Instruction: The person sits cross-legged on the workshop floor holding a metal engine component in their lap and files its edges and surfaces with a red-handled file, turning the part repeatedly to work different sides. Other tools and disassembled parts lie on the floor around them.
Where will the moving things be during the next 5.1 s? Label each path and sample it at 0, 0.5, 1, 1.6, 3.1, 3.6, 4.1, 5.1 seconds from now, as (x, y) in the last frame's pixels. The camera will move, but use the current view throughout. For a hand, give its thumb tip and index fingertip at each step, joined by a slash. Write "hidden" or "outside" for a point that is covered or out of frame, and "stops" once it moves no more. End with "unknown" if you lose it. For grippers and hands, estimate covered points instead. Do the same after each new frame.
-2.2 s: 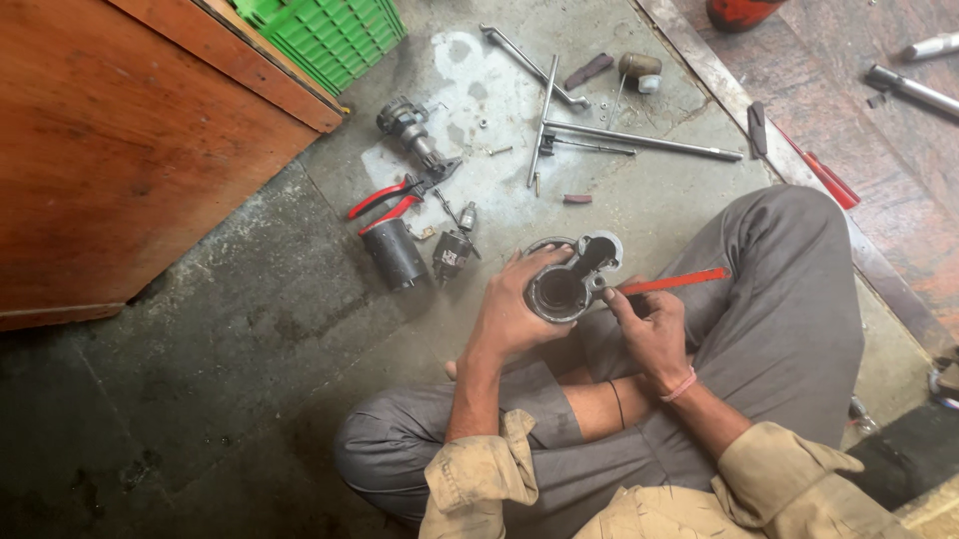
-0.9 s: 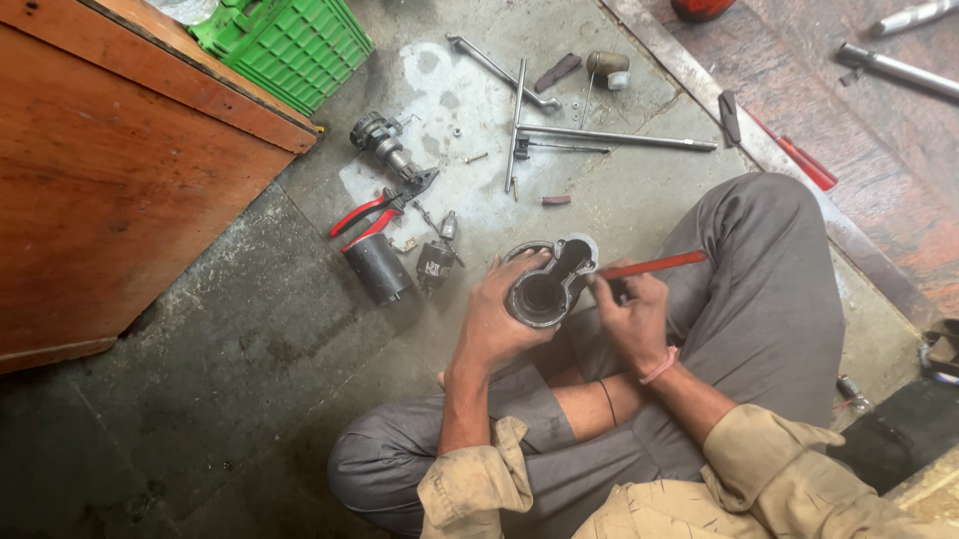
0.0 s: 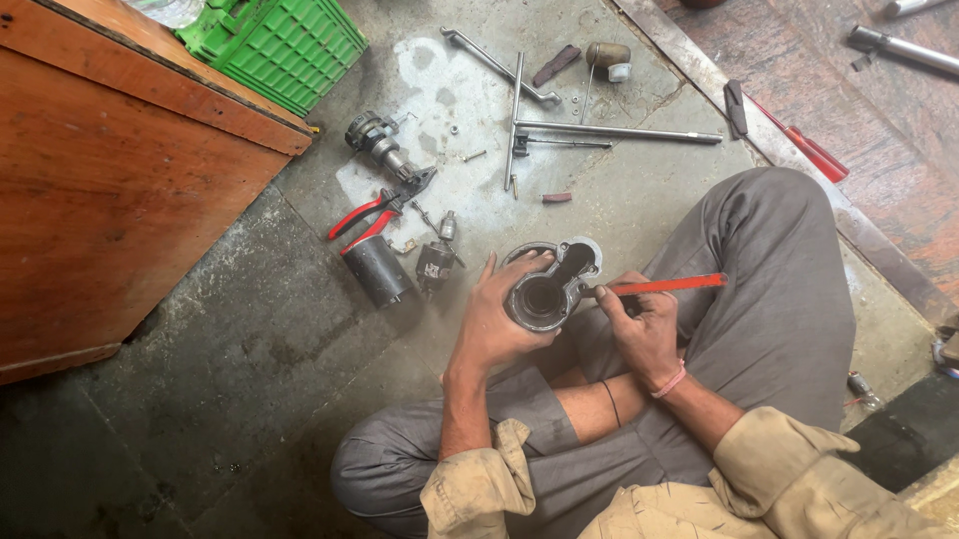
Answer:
silver metal engine housing: (553, 287) (554, 288) (554, 287) (552, 285) (549, 268) (547, 269) (547, 277) (546, 267)
thin red file blade: (659, 284) (652, 290) (656, 267) (662, 266) (649, 236) (648, 246) (693, 235) (608, 253)
left hand: (556, 332)/(550, 261) (555, 330)/(549, 260) (555, 330)/(549, 257) (555, 330)/(549, 256) (546, 272)/(523, 251) (546, 274)/(501, 217) (536, 272)/(495, 229) (529, 262)/(492, 206)
right hand: (598, 294)/(601, 298) (596, 297)/(600, 302) (596, 284)/(599, 287) (605, 275)/(605, 281) (597, 268)/(589, 267) (595, 275)/(591, 271) (628, 258)/(617, 246) (656, 305)/(602, 233)

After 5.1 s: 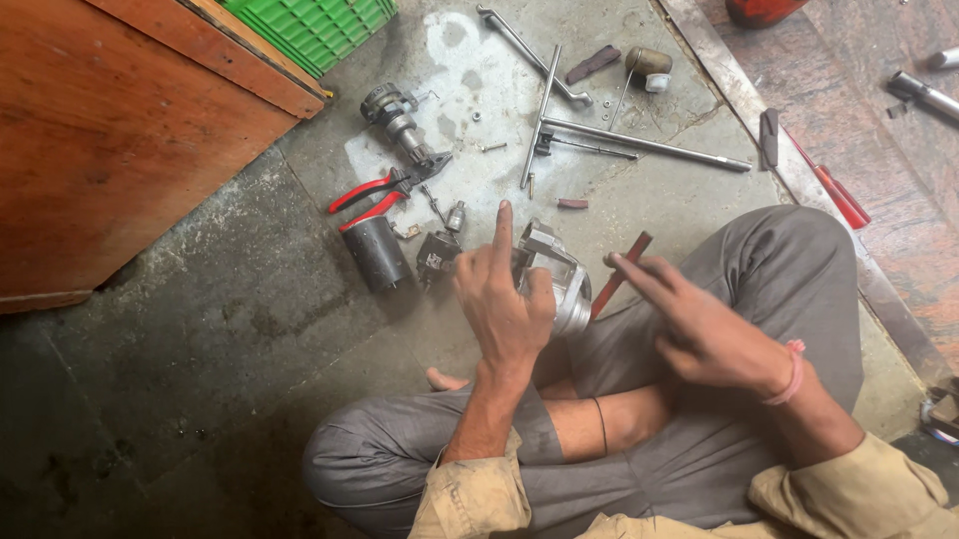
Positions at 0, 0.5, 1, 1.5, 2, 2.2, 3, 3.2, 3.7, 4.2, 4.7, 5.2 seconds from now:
thin red file blade: (620, 275) (595, 271) (589, 270) (583, 268) (577, 267) hidden hidden hidden hidden (579, 270) hidden hidden
left hand: (538, 273)/(508, 209) (541, 260)/(542, 216) (541, 262)/(544, 217) (538, 262)/(540, 220) stops
right hand: (661, 335)/(618, 254) (622, 280)/(596, 261) (606, 294)/(583, 273) (594, 292)/(593, 277) (597, 293)/(596, 278) (602, 297)/(593, 283) (582, 306)/(597, 305) (587, 304)/(600, 306) (589, 306)/(608, 311) (597, 296)/(610, 300) stops

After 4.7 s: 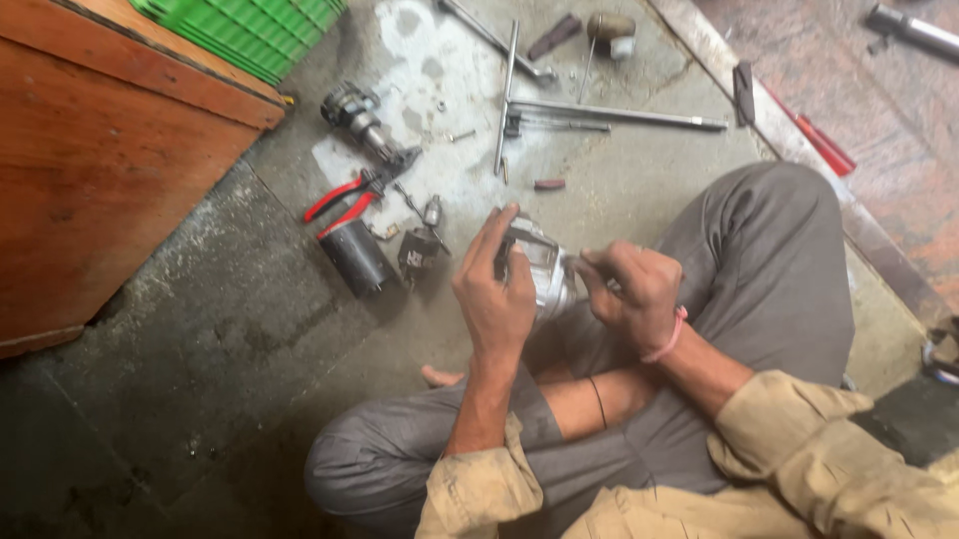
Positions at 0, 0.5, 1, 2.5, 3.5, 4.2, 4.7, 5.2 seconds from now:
left hand: (514, 250)/(510, 207) (514, 250)/(509, 206) (511, 248)/(509, 207) (513, 251)/(511, 210) (503, 254)/(498, 210) (552, 254)/(515, 219) (552, 256)/(533, 245) (539, 255)/(527, 246)
right hand: (576, 272)/(588, 275) (577, 277)/(587, 277) (570, 273)/(584, 272) (575, 261)/(590, 263) (591, 245)/(599, 244) (567, 265)/(569, 253) (571, 262)/(568, 250) (571, 276)/(567, 268)

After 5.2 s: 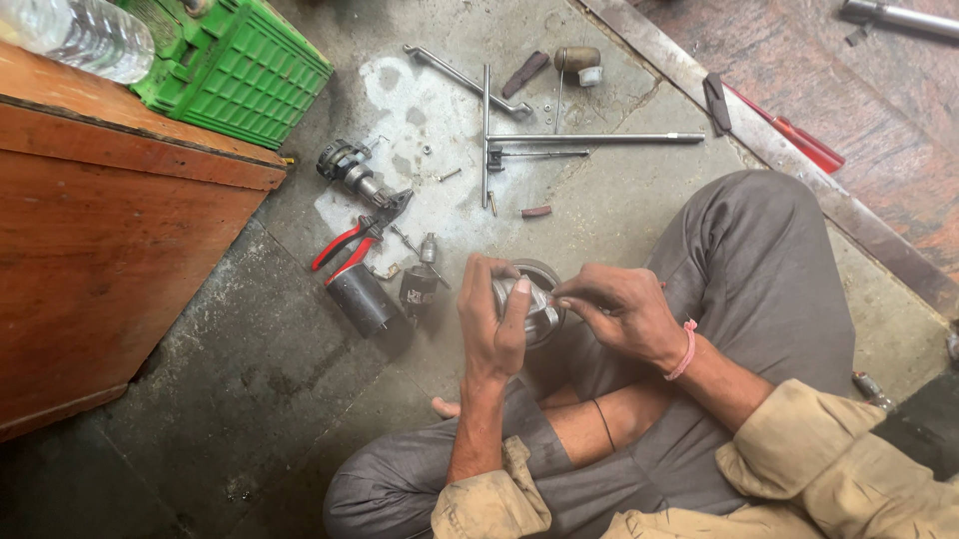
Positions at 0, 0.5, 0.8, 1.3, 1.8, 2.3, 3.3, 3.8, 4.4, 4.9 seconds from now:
silver metal engine housing: (527, 305) (533, 307) (532, 308) (534, 303) (530, 317) (533, 316) (538, 322) (534, 331) (535, 336) (537, 339)
left hand: (522, 285)/(512, 276) (528, 285)/(517, 277) (526, 285)/(517, 278) (538, 283)/(523, 273) (515, 303)/(514, 291) (508, 303)/(509, 291) (531, 317)/(525, 298) (528, 336)/(524, 308) (529, 346)/(522, 316) (535, 351)/(527, 322)
right hand: (559, 300)/(554, 293) (562, 299)/(554, 289) (564, 301)/(556, 291) (566, 302)/(562, 292) (571, 309)/(562, 297) (577, 306)/(572, 297) (578, 330)/(574, 317) (575, 318)/(563, 305) (567, 311)/(559, 301) (570, 320)/(564, 309)

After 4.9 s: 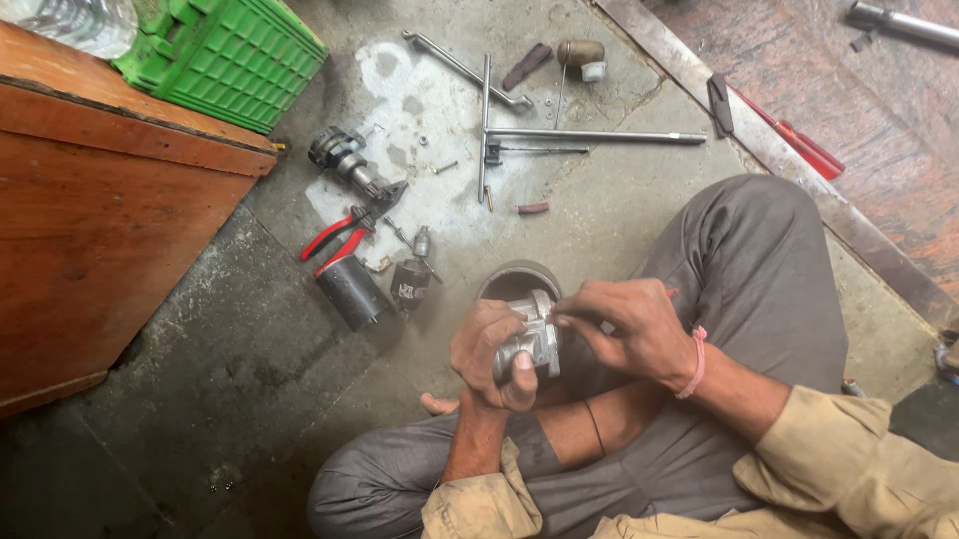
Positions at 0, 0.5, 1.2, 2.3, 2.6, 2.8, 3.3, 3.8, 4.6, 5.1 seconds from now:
silver metal engine housing: (529, 338) (538, 339) (534, 333) (521, 326) (517, 322) stops
left hand: (526, 350)/(519, 320) (530, 355)/(521, 327) (525, 349)/(519, 321) (501, 321)/(499, 298) (498, 315)/(499, 296) (499, 313)/(497, 293) (500, 306)/(498, 288) stops
right hand: (562, 319)/(557, 309) (556, 303)/(551, 294) (557, 299)/(552, 291) (569, 315)/(553, 300) (573, 324)/(555, 307) (569, 310)/(553, 296) (575, 311)/(553, 296) (580, 312)/(556, 295) (578, 308)/(554, 290) (580, 323)/(554, 305)

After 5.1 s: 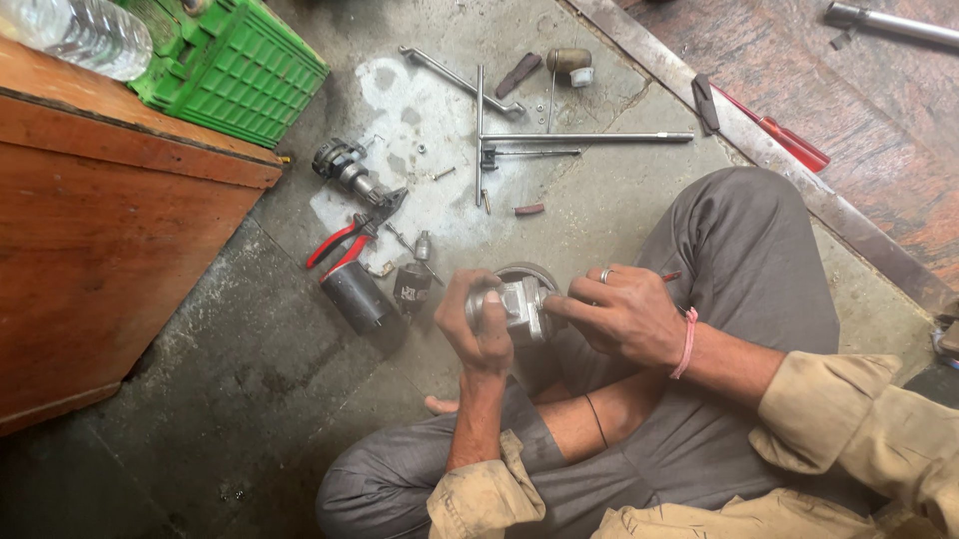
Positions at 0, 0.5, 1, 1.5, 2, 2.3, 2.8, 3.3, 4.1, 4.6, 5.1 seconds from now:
thin red file blade: (613, 290) (612, 292) (617, 294) (608, 285) (607, 275) (607, 278) (608, 279) (601, 253) (611, 284) (620, 266) (630, 267)
left hand: (492, 298)/(492, 281) (485, 283)/(488, 271) (480, 272)/(488, 266) (478, 273)/(486, 267) (479, 272)/(487, 268) (479, 270)/(486, 266) (476, 268)/(484, 264) (476, 267)/(486, 262) (476, 273)/(483, 269) stops
right hand: (575, 316)/(549, 298) (580, 323)/(546, 304) (577, 316)/(553, 300) (571, 306)/(549, 292) (572, 307)/(541, 286) (575, 310)/(543, 292) (574, 311)/(540, 291) (555, 285)/(537, 267) (572, 309)/(548, 294) (576, 292)/(557, 280) (576, 269)/(575, 258)

